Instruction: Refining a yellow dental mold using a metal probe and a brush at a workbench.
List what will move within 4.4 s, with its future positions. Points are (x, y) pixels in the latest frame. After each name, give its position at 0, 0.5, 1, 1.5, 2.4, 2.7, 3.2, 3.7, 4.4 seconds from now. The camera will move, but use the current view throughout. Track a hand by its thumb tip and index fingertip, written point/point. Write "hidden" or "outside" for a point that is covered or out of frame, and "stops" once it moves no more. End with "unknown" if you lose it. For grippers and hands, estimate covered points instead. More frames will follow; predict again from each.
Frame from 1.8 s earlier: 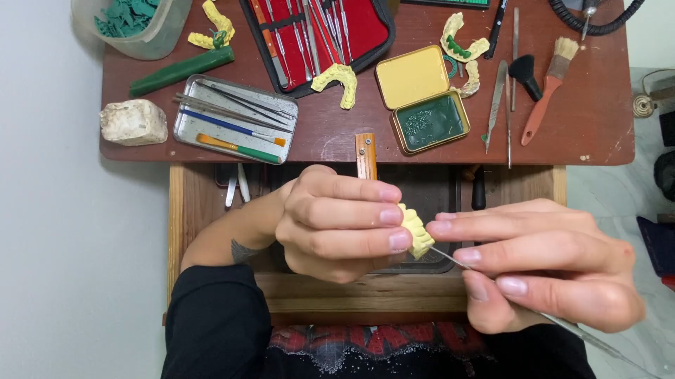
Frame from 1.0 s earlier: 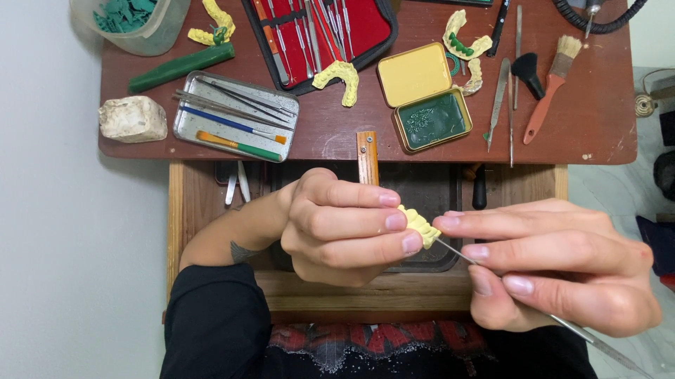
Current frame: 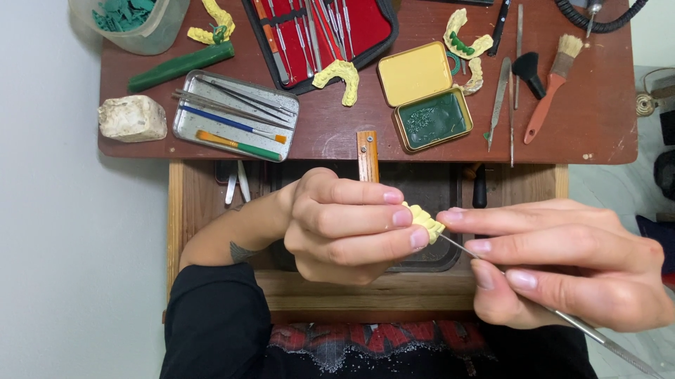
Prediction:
yellow dental mold: (425, 223) (426, 223) (427, 222) (429, 222) (416, 213) (407, 211) (391, 225) stops
double-ended metal probe: (551, 308) (552, 309) (552, 309) (545, 315) (557, 258) (550, 269) (528, 300) stops
left hand: (380, 241)/(422, 236) (378, 245)/(420, 235) (380, 249)/(422, 235) (385, 246)/(423, 235) (403, 236)/(410, 244) (402, 235)/(404, 246) (373, 255)/(380, 256) stops
right hand: (473, 265)/(511, 280) (477, 266)/(510, 278) (479, 267)/(510, 281) (475, 278)/(508, 289) (495, 244)/(535, 239) (475, 253)/(514, 249) (441, 276)/(481, 277) (439, 276)/(470, 278) (438, 271)/(476, 271)

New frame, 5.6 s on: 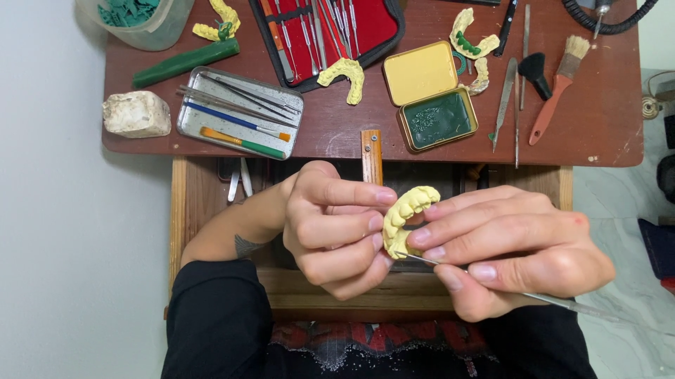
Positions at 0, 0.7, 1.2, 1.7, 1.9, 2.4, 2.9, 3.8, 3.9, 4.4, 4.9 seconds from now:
yellow dental mold: (399, 220) (406, 221) (409, 230) (412, 229) (412, 229) (413, 227) (413, 225) (419, 245) (421, 238) (416, 300) (436, 260)
double-ended metal probe: (536, 296) (556, 263) (543, 290) (544, 305) (544, 306) (544, 303) (537, 304) (568, 347) (589, 303) (560, 320) (571, 286)
left hand: (381, 246)/(387, 253) (397, 241)/(399, 246) (403, 251)/(404, 254) (414, 251)/(410, 252) (413, 251)/(408, 252) (416, 252)/(408, 246) (415, 249)/(403, 239) (425, 262)/(390, 262) (427, 250)/(393, 256) (463, 241)/(464, 273) (416, 267)/(411, 277)
right hand: (444, 270)/(483, 273) (501, 252)/(542, 245) (495, 271)/(535, 275) (469, 270)/(512, 278) (466, 268)/(510, 279) (474, 268)/(512, 278) (469, 260)/(506, 273) outside outside/(561, 301) (446, 319)/(507, 310) (452, 263)/(530, 270)

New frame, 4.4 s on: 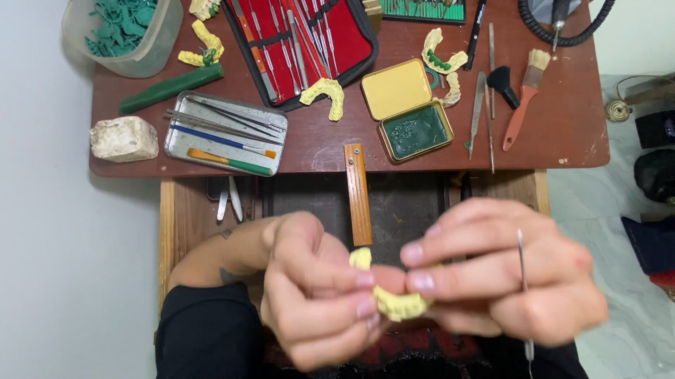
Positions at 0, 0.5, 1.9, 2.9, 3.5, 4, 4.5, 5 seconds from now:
yellow dental mold: (393, 301) (411, 262) (414, 226) (409, 209) (408, 217) (415, 353) (389, 208) (391, 220)
double-ended metal probe: (526, 311) (534, 279) (529, 251) (529, 235) (531, 242) (581, 343) (549, 254) (526, 289)
left hand: (431, 242)/(434, 271) (391, 269)/(387, 279) (388, 239)/(390, 245) (400, 218)/(380, 209) (370, 221)/(381, 217) (373, 365)/(372, 361) (384, 228)/(369, 185) (379, 247)/(371, 189)
right hand: (424, 318)/(480, 306) (427, 264)/(498, 266) (428, 232)/(494, 241) (423, 216)/(492, 224) (433, 220)/(496, 234) (532, 378)/(533, 369) (550, 240)/(544, 231) (472, 274)/(508, 266)

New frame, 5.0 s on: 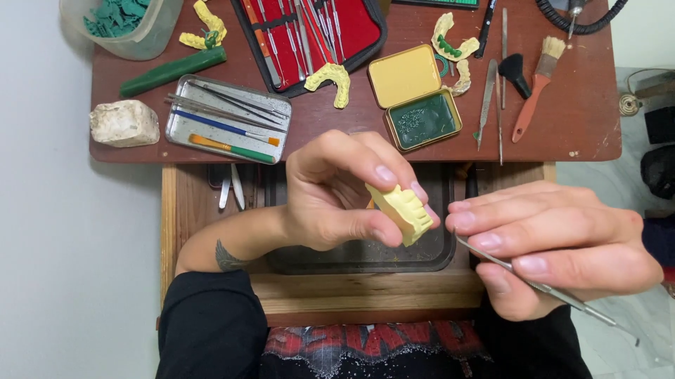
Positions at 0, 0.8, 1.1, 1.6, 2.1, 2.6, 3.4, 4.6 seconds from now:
double-ended metal probe: (542, 287) (541, 259) (542, 257) (546, 269) (546, 273) (543, 284) (541, 291) (540, 297)
left hand: (389, 241)/(383, 180) (402, 241)/(380, 184) (400, 241)/(378, 188) (403, 239)/(382, 190) (404, 245)/(387, 191) stops
right hand: (484, 270)/(523, 263) (488, 241)/(516, 234) (482, 234)/(511, 230) (482, 239)/(510, 237) (482, 245)/(512, 245) (478, 247)/(510, 250) (470, 252)/(506, 256) (468, 257)/(509, 263)

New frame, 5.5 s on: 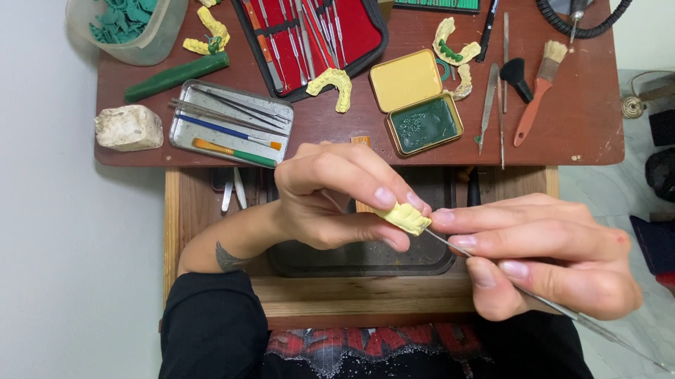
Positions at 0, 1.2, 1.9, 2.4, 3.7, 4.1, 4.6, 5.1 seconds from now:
yellow dental mold: (406, 218) (406, 216) (406, 218) (407, 216) (417, 222) (406, 224) (408, 226) (413, 231)
double-ended metal probe: (544, 301) (534, 306) (544, 301) (533, 304) (561, 280) (537, 285) stops
left hand: (401, 250)/(386, 204) (400, 246)/(386, 201) (401, 253)/(386, 201) (402, 249)/(387, 201) (416, 211)/(412, 191) (400, 243)/(393, 190) (401, 251)/(406, 195) (409, 250)/(408, 205)
right hand: (478, 263)/(509, 267) (476, 262)/(514, 272) (479, 262)/(513, 269) (472, 260)/(511, 271) (525, 260)/(558, 258) (485, 255)/(527, 255) (486, 250)/(521, 253) (478, 250)/(512, 250)

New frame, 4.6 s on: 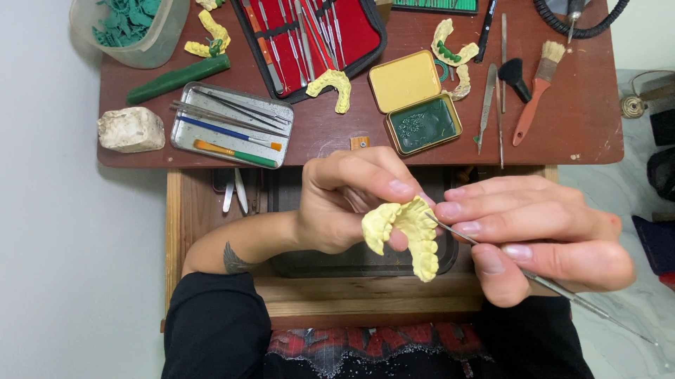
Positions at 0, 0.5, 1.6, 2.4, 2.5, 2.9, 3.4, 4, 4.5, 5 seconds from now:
yellow dental mold: (407, 224) (411, 230) (411, 223) (414, 224) (414, 224) (410, 223) (412, 228) (415, 241) stops
double-ended metal probe: (538, 279) (537, 281) (537, 277) (539, 287) (540, 287) (539, 282) (543, 284) (538, 300) (535, 301) (540, 298)
left hand: (400, 249)/(405, 193) (408, 248)/(406, 203) (404, 249)/(404, 190) (409, 246)/(407, 197) (408, 246)/(407, 195) (406, 248)/(406, 190) (408, 251)/(405, 200) (418, 247)/(409, 222) (415, 240)/(412, 220) (407, 237)/(413, 213)
right hand: (484, 248)/(518, 250) (476, 248)/(509, 248) (478, 240)/(517, 246) (466, 240)/(516, 251) (468, 243)/(511, 249) (475, 244)/(514, 247) (481, 247)/(526, 251) (475, 262)/(519, 271) (472, 263)/(513, 267) (472, 253)/(514, 265)

